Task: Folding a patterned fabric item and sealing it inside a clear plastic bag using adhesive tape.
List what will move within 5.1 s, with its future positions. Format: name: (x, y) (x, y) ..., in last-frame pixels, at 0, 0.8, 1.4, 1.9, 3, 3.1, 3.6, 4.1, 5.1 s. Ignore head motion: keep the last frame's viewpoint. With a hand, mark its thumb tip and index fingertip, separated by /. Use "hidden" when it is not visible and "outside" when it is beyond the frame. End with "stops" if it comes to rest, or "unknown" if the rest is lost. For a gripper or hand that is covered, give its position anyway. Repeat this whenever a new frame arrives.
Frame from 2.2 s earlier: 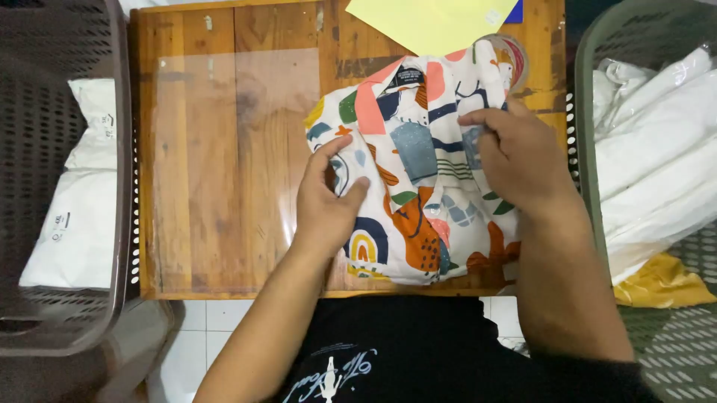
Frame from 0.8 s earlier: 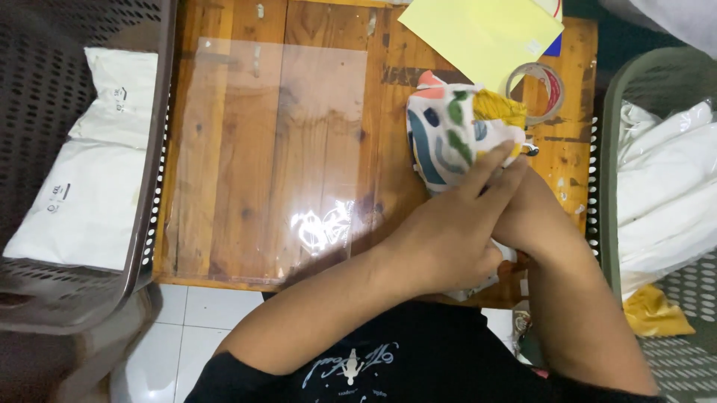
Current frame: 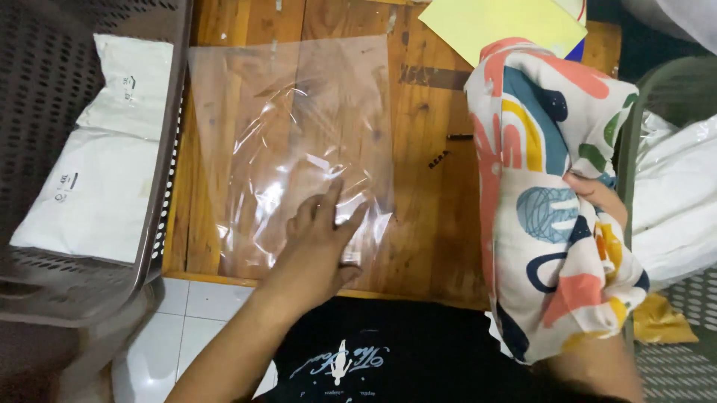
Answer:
colorful patterned fabric garment: (551, 201) (531, 239) (487, 247) (496, 245) (447, 238) (439, 228) (412, 224) (366, 170) (358, 158)
clear plastic bag: (294, 157) (369, 200) (378, 173) (379, 183) (340, 103) (326, 102) (321, 96) (311, 74) (344, 79)
left hand: (354, 277)/(363, 210) (372, 317)/(367, 179) (319, 199)/(307, 192) (334, 270)/(333, 265) (388, 168)/(402, 137) (382, 164)/(397, 133) (375, 155)/(397, 119) (414, 169)/(437, 132) (353, 255)/(354, 236)
right hand: (573, 172)/(548, 157) (572, 257)/(558, 230) (528, 270)/(512, 252) (535, 269)/(526, 257) (472, 250)/(441, 194) (464, 233)/(434, 186) (432, 219)/(388, 159) (392, 157)/(382, 101) (374, 122)/(377, 93)

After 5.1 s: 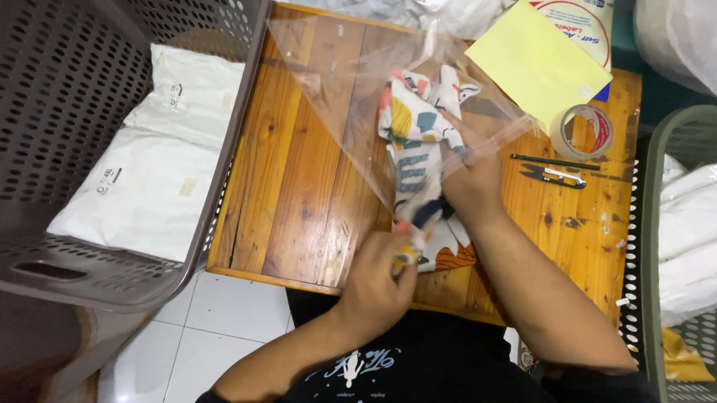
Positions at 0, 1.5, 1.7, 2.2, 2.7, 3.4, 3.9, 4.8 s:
colorful patterned fabric garment: (420, 168) (412, 167) (408, 166) (401, 149) (432, 165) (433, 154) (428, 141) (415, 130)
clear plastic bag: (398, 101) (392, 89) (387, 87) (419, 81) (460, 131) (451, 136) (446, 139) (439, 134)
left hand: (412, 257)/(415, 239) (463, 164)/(495, 140) (463, 170)/(489, 153) (491, 210)/(552, 195) (404, 173)/(395, 147) (413, 215)/(410, 187) (429, 232)/(372, 190) (450, 229)/(460, 209)
right hand: (434, 138)/(438, 113) (443, 140)/(435, 111) (446, 132)/(439, 101) (448, 140)/(443, 92) (467, 127)/(473, 83) (460, 109)/(452, 66) (454, 108)/(440, 59) (402, 119)/(415, 70)

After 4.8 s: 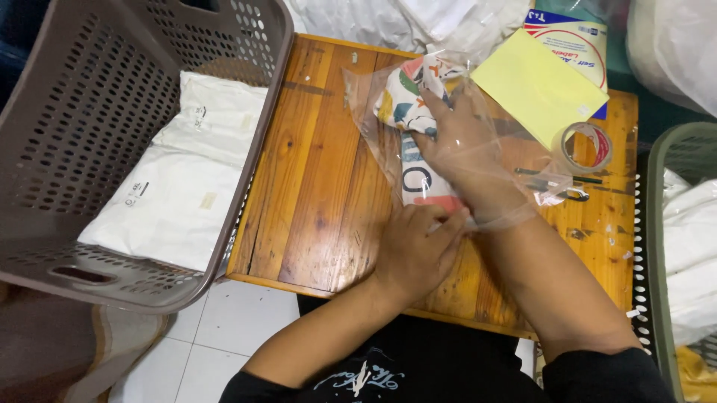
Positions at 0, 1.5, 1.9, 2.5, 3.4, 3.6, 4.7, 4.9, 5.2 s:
clear plastic bag: (446, 146) (431, 151) (416, 156) (419, 161) (434, 163) (432, 162) (434, 171) (435, 173) (442, 171)
left hand: (458, 232)/(466, 214) (445, 260)/(454, 239) (429, 271)/(437, 255) (445, 261)/(452, 246) (469, 267)/(483, 252) (466, 265)/(481, 255) (365, 177)/(344, 165) (356, 140)/(356, 143) (356, 120)/(359, 114)
right hand: (411, 133)/(422, 90) (415, 221)/(411, 188) (400, 217)/(388, 197) (432, 220)/(419, 179) (424, 120)/(465, 92) (423, 114)/(462, 92) (383, 157)/(388, 121) (376, 179)/(381, 122) (405, 151)/(391, 107)

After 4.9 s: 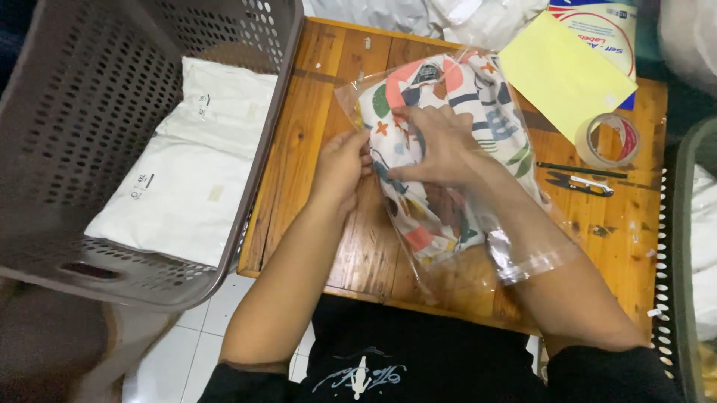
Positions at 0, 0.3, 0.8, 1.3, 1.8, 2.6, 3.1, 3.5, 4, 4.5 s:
colorful patterned fabric garment: (446, 148) (453, 146) (455, 144) (447, 143) (451, 144) (447, 147) (439, 144) (444, 145) (454, 159) (460, 170)
clear plastic bag: (454, 168) (461, 166) (466, 161) (462, 160) (462, 160) (458, 162) (449, 162) (449, 168) (459, 181) (465, 191)
left hand: (370, 132)/(370, 135) (371, 111)/(374, 105) (368, 110)/(371, 99) (361, 111)/(363, 96) (360, 110)/(352, 93) (375, 124)/(354, 117) (488, 265)/(500, 246) (488, 272)/(479, 284) (472, 282)/(476, 279) (476, 308)/(491, 300)
right hand: (391, 174)/(397, 113) (423, 145)/(408, 97) (416, 127)/(423, 96) (396, 126)/(411, 122) (405, 115)/(408, 120) (388, 135)/(389, 100) (386, 129)/(376, 114) (393, 141)/(384, 120) (449, 175)/(438, 144) (450, 197)/(428, 182)

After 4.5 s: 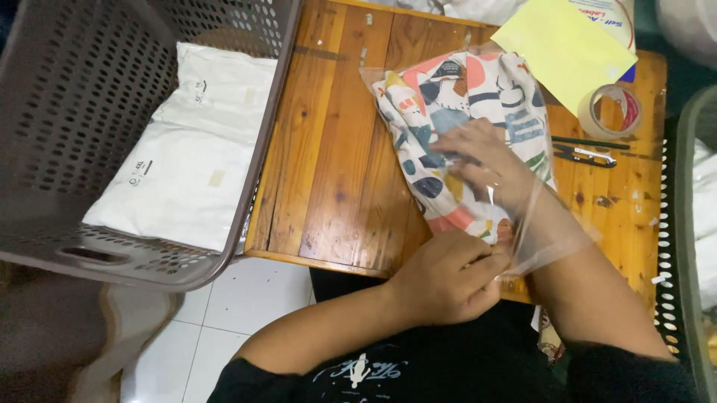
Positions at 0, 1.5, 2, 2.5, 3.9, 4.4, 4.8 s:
colorful patterned fabric garment: (465, 140) (476, 158) (468, 151) (466, 159) (466, 153) (454, 134) (452, 124)
clear plastic bag: (473, 157) (479, 176) (473, 167) (469, 169) (477, 167) (472, 151) (457, 136)
left hand: (489, 268)/(504, 259) (409, 145)/(379, 105) (429, 168)/(392, 123) (402, 200)/(385, 164) (528, 274)/(541, 265) (542, 288)/(537, 237) (470, 285)/(466, 234)
right hand: (456, 168)/(433, 154) (424, 218)/(422, 185) (423, 240)/(450, 170) (416, 271)/(416, 220) (458, 210)/(455, 176) (444, 197)/(448, 157) (435, 166)/(447, 125)

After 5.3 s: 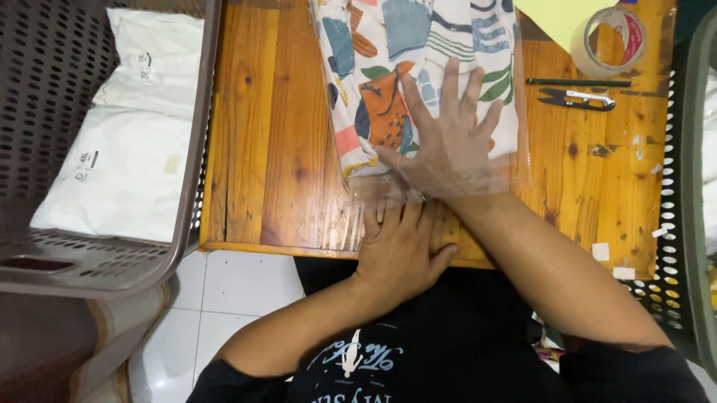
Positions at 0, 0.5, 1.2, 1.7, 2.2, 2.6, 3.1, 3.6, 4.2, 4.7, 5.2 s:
colorful patterned fabric garment: (417, 76) (415, 63) (418, 65) (419, 59) (417, 59) (415, 58) (423, 54) (423, 54) (426, 55) (423, 52) (410, 74)
clear plastic bag: (419, 87) (417, 74) (422, 79) (421, 72) (419, 73) (415, 71) (435, 61) (447, 69) (442, 64) (432, 65) (432, 70)
left hand: (456, 246)/(432, 197) (457, 246)/(431, 184) (434, 239)/(420, 212) (357, 157)/(350, 136) (343, 172)/(341, 150) (336, 174)/(338, 152) (363, 178)/(357, 152) (377, 183)/(371, 162) (360, 194)/(354, 174) (350, 191)/(338, 213) (345, 64)/(315, 75)
right hand: (372, 146)/(406, 69) (376, 129)/(401, 57) (392, 156)/(384, 113) (375, 174)/(371, 137) (369, 175)/(360, 132) (359, 209)/(343, 164) unknown

